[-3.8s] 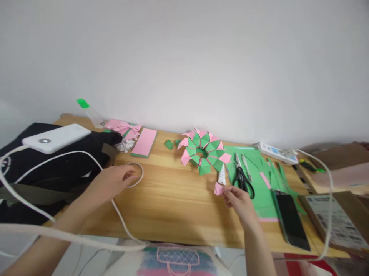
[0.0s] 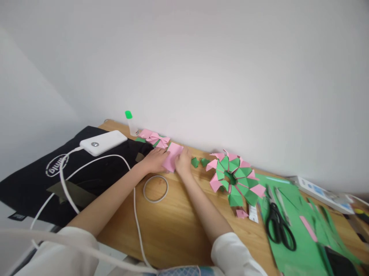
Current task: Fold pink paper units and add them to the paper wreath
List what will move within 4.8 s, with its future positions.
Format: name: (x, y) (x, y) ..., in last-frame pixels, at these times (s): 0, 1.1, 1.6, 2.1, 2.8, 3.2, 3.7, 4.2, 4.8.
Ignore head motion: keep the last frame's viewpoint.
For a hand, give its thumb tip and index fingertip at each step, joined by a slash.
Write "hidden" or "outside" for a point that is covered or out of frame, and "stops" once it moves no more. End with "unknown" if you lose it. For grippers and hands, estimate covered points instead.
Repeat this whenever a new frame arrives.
left hand: (168, 163)/(170, 155) (174, 150)/(176, 144) (178, 150)/(179, 145) (180, 149)/(181, 144) (182, 149)/(183, 145) unknown
right hand: (174, 151)/(178, 147) (167, 164)/(170, 157) (166, 167)/(171, 157) (166, 166)/(171, 157) (169, 164)/(173, 155) (169, 164)/(173, 155) (169, 165)/(173, 157) (171, 163)/(174, 155) (172, 160)/(176, 153)

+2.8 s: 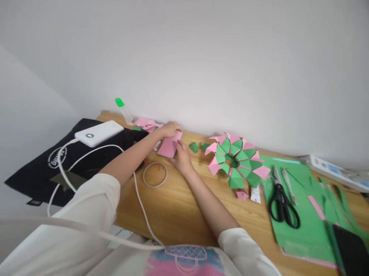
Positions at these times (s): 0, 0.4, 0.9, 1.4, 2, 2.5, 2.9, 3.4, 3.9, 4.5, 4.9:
right hand: (168, 150)/(171, 142) (168, 151)/(172, 142) (168, 152)/(171, 144) (170, 150)/(172, 142) (171, 146)/(174, 139) (175, 145)/(178, 140) (170, 152)/(171, 150) unknown

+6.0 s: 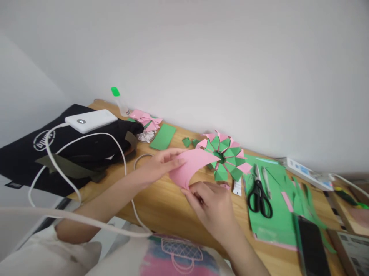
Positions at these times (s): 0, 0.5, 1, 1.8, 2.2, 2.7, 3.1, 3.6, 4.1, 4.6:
pink paper sheet: (193, 165) (187, 168) (185, 183) (186, 183) (186, 184) (185, 184) (191, 188) (195, 186) (207, 183) (214, 146)
pink paper sheet: (187, 163) (173, 160) (158, 136) (162, 138) (166, 135) (164, 137) stops
left hand: (190, 160)/(191, 155) (169, 153)/(165, 155) (161, 125)/(159, 122) (162, 134)/(160, 128) (161, 153)/(171, 151) unknown
right hand: (185, 187)/(190, 199) (188, 188)/(199, 205) (185, 195)/(187, 201) (186, 195)/(187, 199) (185, 194)/(188, 201) (186, 193)/(189, 201) (194, 201)/(191, 201) (205, 203)/(202, 185) (226, 169)/(222, 144) (227, 145)/(222, 142)

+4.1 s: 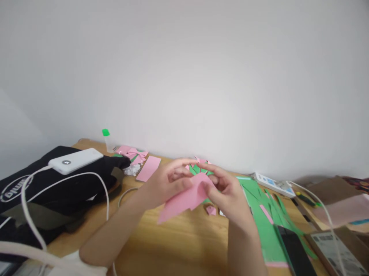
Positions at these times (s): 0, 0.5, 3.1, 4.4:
pink paper sheet: (187, 197) (190, 168) stops
left hand: (199, 183)/(200, 163) (190, 156)/(191, 154) (193, 165)/(189, 160) (191, 162)/(192, 159)
right hand: (200, 184)/(196, 165) (198, 166)/(195, 164) unknown

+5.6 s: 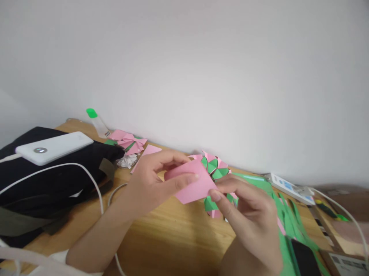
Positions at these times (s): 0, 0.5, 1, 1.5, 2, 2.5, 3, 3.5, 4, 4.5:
pink paper sheet: (191, 181) (194, 182) (198, 198) (196, 189) (202, 202) (215, 182) (216, 173) (214, 182) (210, 181) (210, 182)
left hand: (194, 171)/(194, 172) (188, 163)/(189, 168) (200, 180)/(200, 192) (191, 172)/(193, 179) (201, 184)/(204, 193) (180, 157)/(187, 160) (203, 182)/(209, 190) (198, 176)/(198, 189) (200, 175)/(196, 189) (200, 176)/(193, 189)
right hand: (212, 190)/(211, 200) (203, 197)/(209, 214) (209, 186)/(206, 190) (230, 189)/(229, 192) (217, 189)/(217, 197) (235, 173)/(236, 175) (240, 166)/(238, 168) (221, 178)/(217, 174) (218, 173)/(216, 170) (210, 173)/(211, 170)

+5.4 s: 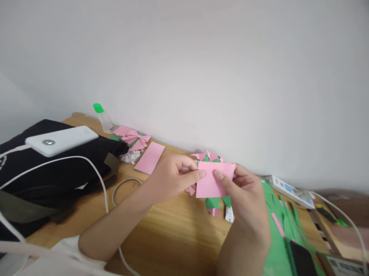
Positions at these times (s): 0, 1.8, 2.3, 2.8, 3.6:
pink paper sheet: (214, 179) (215, 168) (213, 168) (209, 163) (218, 179)
left hand: (205, 173)/(198, 184) (198, 164)/(200, 168) (198, 164)/(201, 168) (197, 166)/(193, 177) (203, 167)/(204, 176)

